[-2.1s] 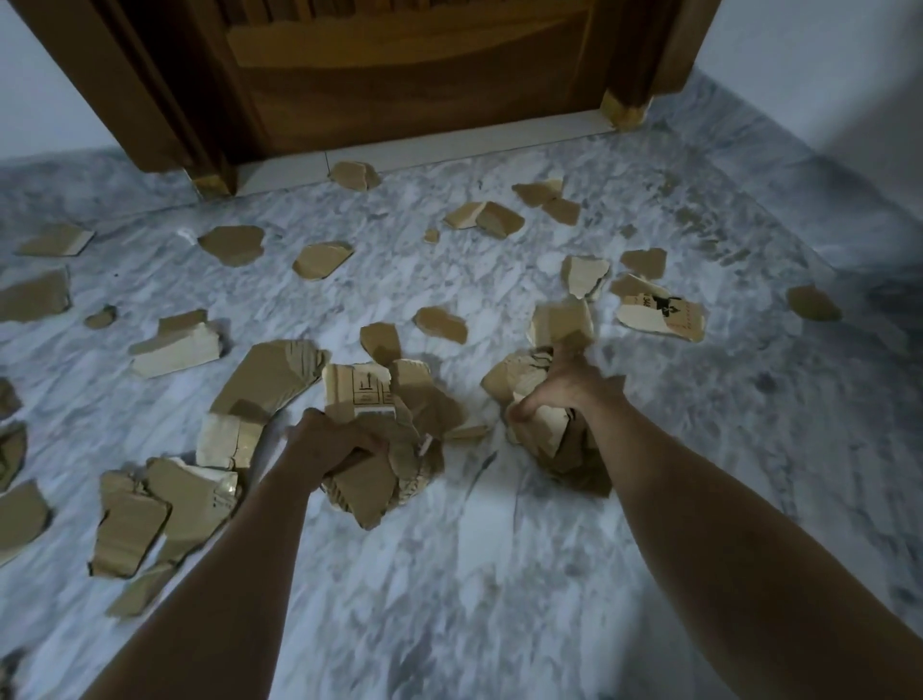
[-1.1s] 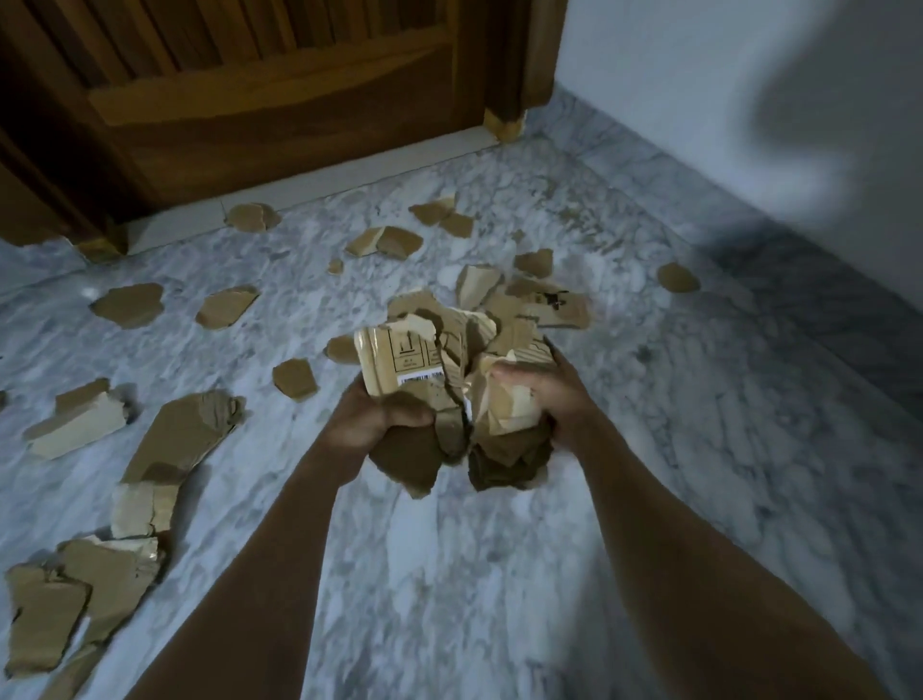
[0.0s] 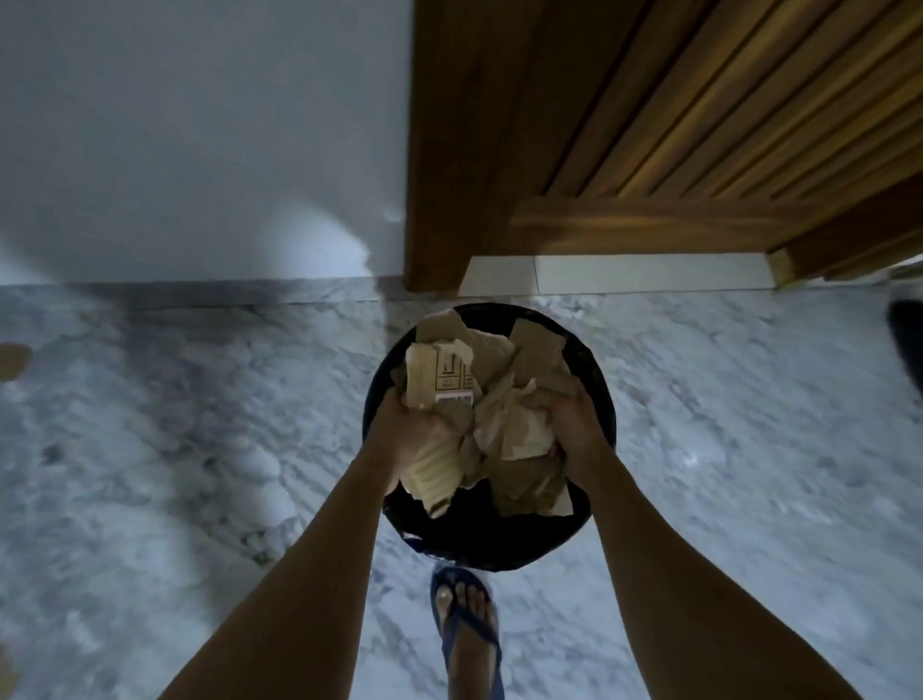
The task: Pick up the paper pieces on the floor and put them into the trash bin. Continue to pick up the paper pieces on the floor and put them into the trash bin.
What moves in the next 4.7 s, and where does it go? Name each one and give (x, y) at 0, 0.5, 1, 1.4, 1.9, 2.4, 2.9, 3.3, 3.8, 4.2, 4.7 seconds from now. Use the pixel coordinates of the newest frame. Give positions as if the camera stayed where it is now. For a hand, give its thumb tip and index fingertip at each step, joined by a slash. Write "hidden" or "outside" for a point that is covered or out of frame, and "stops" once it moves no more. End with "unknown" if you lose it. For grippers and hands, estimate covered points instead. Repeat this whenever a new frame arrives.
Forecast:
bunch of torn cardboard pieces with black print: (440, 407) (456, 417) (412, 440) hidden hidden hidden hidden hidden hidden hidden hidden
bunch of torn brown cardboard pieces: (522, 419) (499, 428) (486, 400) hidden hidden hidden hidden hidden hidden hidden hidden
bunch of torn brown cardboard pieces: (12, 361) (12, 361) (12, 361) (12, 361) (12, 361) (0, 376) outside outside outside outside outside
left hand: (457, 423)/(437, 391) (475, 431)/(441, 410) (304, 371)/(309, 376) outside outside outside outside outside outside outside outside
right hand: (523, 395)/(532, 372) (489, 419)/(502, 401) (372, 384)/(401, 355) outside outside outside outside outside outside outside outside

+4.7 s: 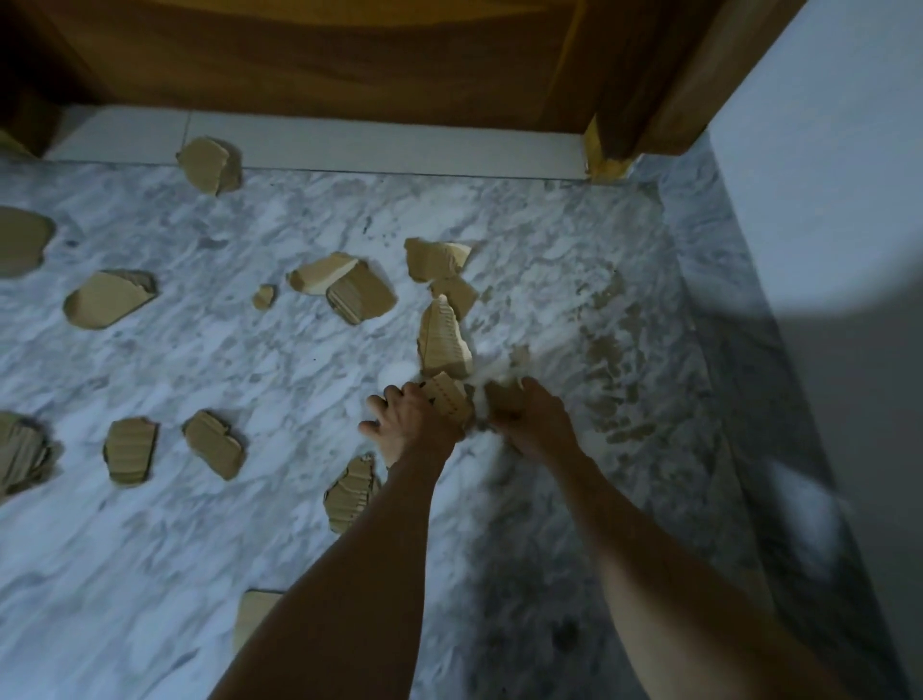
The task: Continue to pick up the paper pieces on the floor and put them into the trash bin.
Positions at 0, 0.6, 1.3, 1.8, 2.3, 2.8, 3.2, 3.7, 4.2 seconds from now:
bunch of torn cardboard pieces with red dashed print: (443, 403) (389, 438) (296, 544) (239, 439) (192, 423) (192, 434) (278, 329) (353, 286) (349, 287)
bunch of torn brown cardboard pieces: (503, 403) (429, 339) (343, 498) (334, 464) (321, 402) (348, 299) (349, 296) (427, 236) (426, 235)
left hand: (457, 427)/(411, 393) (411, 450)/(390, 437) (293, 564)/(271, 561) (251, 447)/(193, 434) (171, 429)/(155, 434) (183, 435)/(151, 431) (308, 319)/(278, 329) (360, 292)/(328, 261) (358, 289)/(333, 270)
right hand: (485, 413)/(507, 395) (419, 374)/(437, 340) (370, 511)/(348, 474) (333, 512)/(329, 446) (296, 446)/(306, 420) (328, 329)/(367, 274) (344, 289)/(358, 275) (414, 262)/(428, 227) (412, 256)/(428, 215)

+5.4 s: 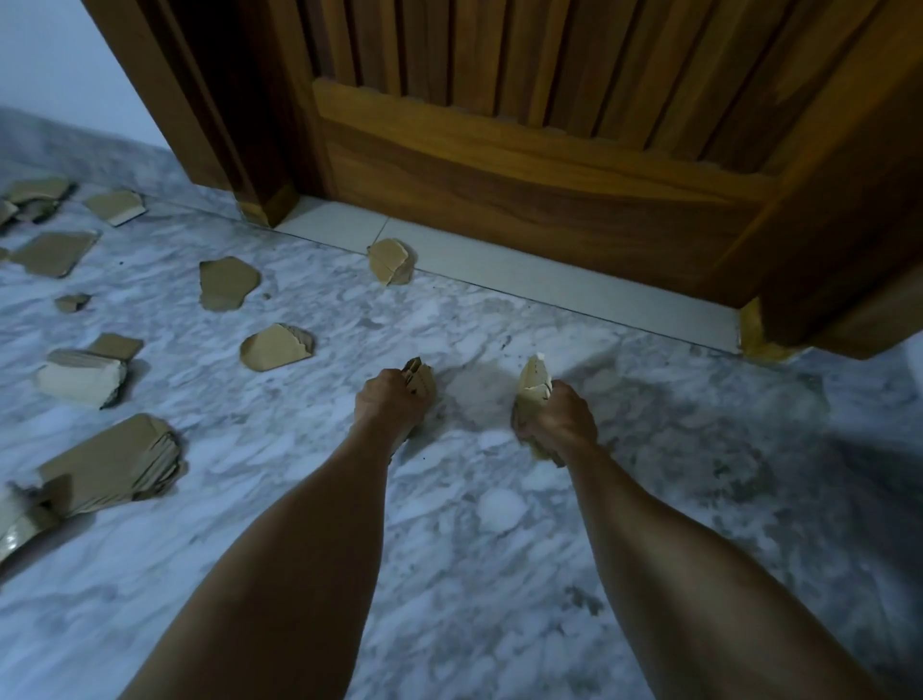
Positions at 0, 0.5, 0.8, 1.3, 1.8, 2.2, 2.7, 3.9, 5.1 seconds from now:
bunch of torn cardboard pieces with red dashed print: (414, 393) (299, 368) (256, 346) (295, 342) (255, 370) (114, 438) (138, 444) outside outside
bunch of torn brown cardboard pieces: (535, 404) (407, 315) (363, 272) (386, 253) (313, 267) (216, 290) (212, 293) (71, 399) (74, 397)
left hand: (417, 392)/(404, 393) (305, 352)/(294, 361) (256, 326)/(228, 336) (292, 328)/(268, 339) (265, 355)/(245, 372) (134, 415)/(120, 441) (140, 427)/(108, 443) outside outside
right hand: (517, 416)/(537, 398) (381, 342)/(401, 313) (343, 289)/(364, 266) (362, 270)/(398, 244) (293, 280)/(314, 251) (186, 305)/(220, 267) (209, 312)/(220, 247) (61, 424)/(84, 359) (61, 424)/(77, 365)

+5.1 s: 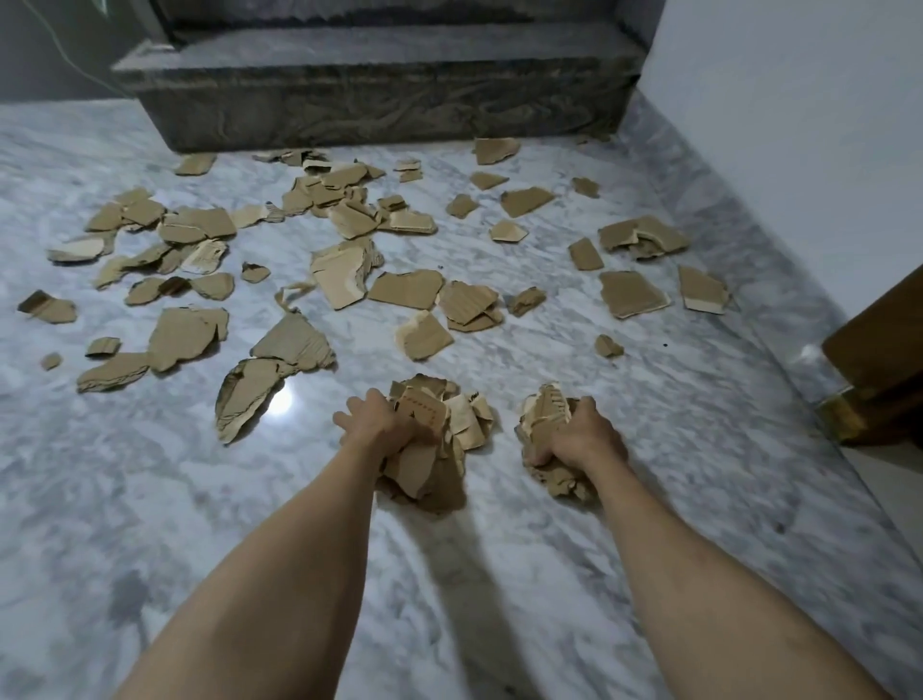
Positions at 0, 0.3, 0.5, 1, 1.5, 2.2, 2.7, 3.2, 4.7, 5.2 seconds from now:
bunch of torn cardboard pieces with red dashed print: (427, 439) (412, 447) (380, 451) (207, 425) (245, 399) (282, 398) (235, 371) (295, 346) (339, 289) (320, 304)
bunch of torn brown cardboard pieces: (552, 440) (532, 431) (454, 429) (336, 374) (328, 323) (289, 313) (332, 288) (385, 306) (415, 275) (451, 304)
left hand: (439, 429)/(385, 410) (425, 441)/(399, 431) (396, 451)/(384, 434) (210, 421)/(207, 400) (251, 383)/(237, 387) (285, 383)/(248, 392) (238, 364)/(227, 355) (302, 332)/(276, 329) (345, 277)/(330, 261) (324, 296)/(319, 295)
right hand: (531, 456)/(575, 415) (507, 440)/(542, 413) (445, 434)/(466, 397) (294, 399)/(340, 359) (290, 335)/(333, 315) (278, 332)/(297, 301) (307, 301)/(324, 289) (359, 321)/(399, 287) (400, 290)/(425, 252) (434, 321)/(473, 285)

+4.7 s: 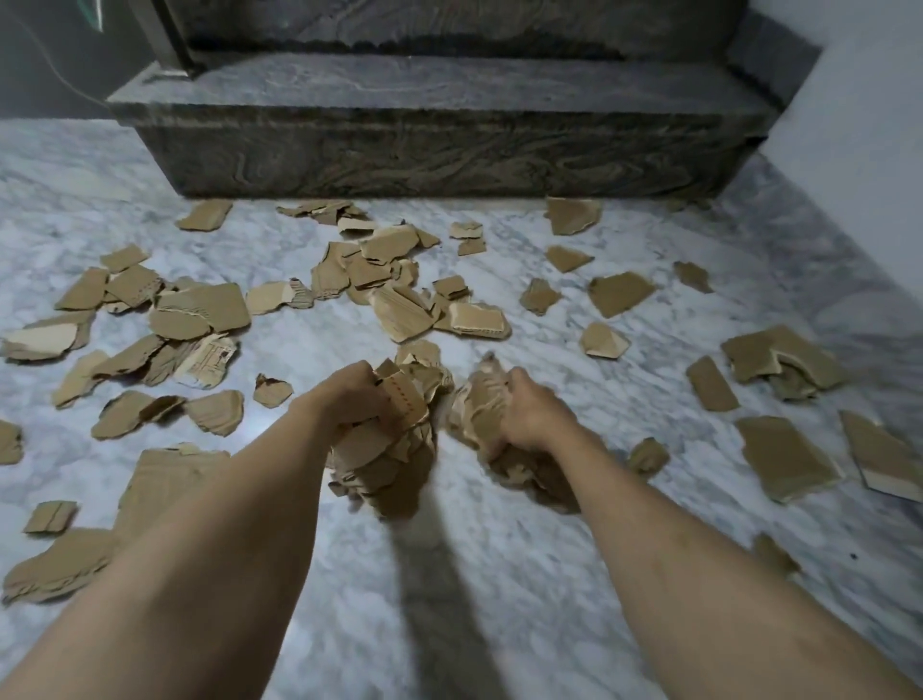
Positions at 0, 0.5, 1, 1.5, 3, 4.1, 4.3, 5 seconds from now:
bunch of torn cardboard pieces with red dashed print: (387, 430) (368, 483) (436, 500) (681, 487) (735, 420) (707, 412) (712, 415) (723, 427)
bunch of torn brown cardboard pieces: (498, 426) (546, 472) (569, 495) (826, 424) (858, 463) (772, 363) stops
left hand: (398, 420)/(375, 384) (377, 485)/(363, 455) (447, 506)/(432, 477) (705, 487)/(656, 460) (762, 413)/(721, 395) (729, 402)/(698, 389) (731, 405)/(699, 393) (738, 394)/(687, 376)
right hand: (480, 457)/(508, 386) (526, 505)/(574, 439) (537, 514)/(579, 485) (790, 427)/(805, 409) (824, 457)/(915, 458) (752, 362)/(808, 335) (744, 370)/(796, 356) (757, 380)/(800, 351)

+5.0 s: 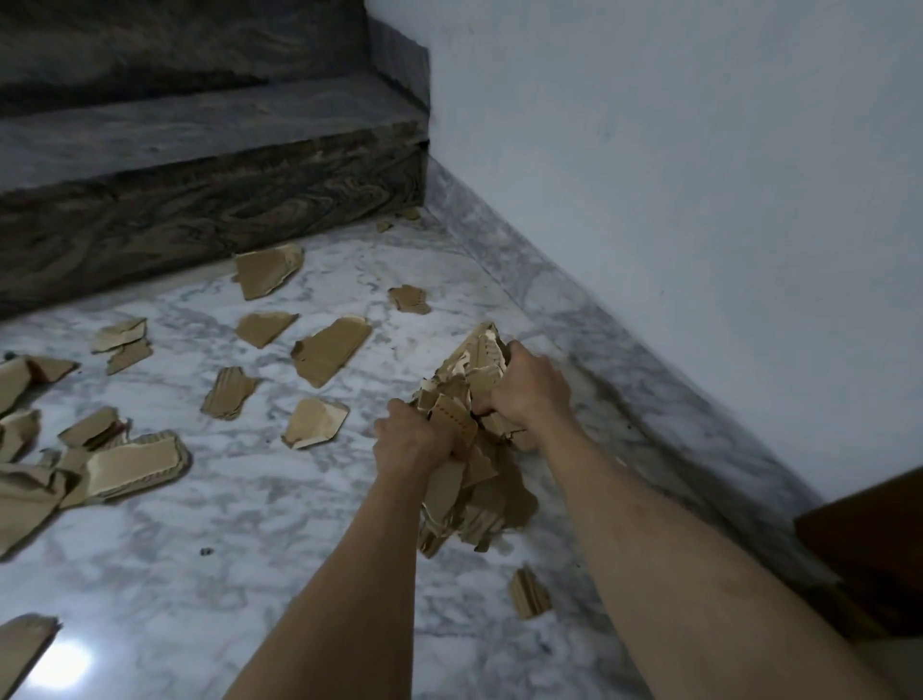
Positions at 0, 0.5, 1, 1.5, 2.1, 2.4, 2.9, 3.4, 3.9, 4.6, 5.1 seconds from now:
bunch of torn cardboard pieces with red dashed print: (459, 469) (367, 487) (296, 516) (335, 456) (295, 491) (282, 602) (327, 643) (268, 685) outside outside outside
bunch of torn brown cardboard pieces: (482, 378) (561, 345) (436, 434) (434, 429) (470, 409) (458, 562) (503, 514) (481, 640) (476, 636) outside outside
left hand: (457, 430)/(413, 424) (356, 476)/(347, 477) (295, 506)/(288, 488) (352, 427)/(333, 413) (288, 476)/(287, 467) (286, 581)/(277, 562) (317, 629)/(312, 602) (250, 670)/(246, 649) outside/(196, 691) outside outside
right hand: (470, 406)/(503, 356) (529, 355)/(554, 338) (406, 445)/(450, 413) (408, 443)/(454, 400) (444, 423)/(464, 392) (454, 590)/(427, 479) (483, 541)/(511, 503) (439, 657)/(488, 604) (442, 646)/(502, 615) outside/(23, 642) outside/(36, 597)

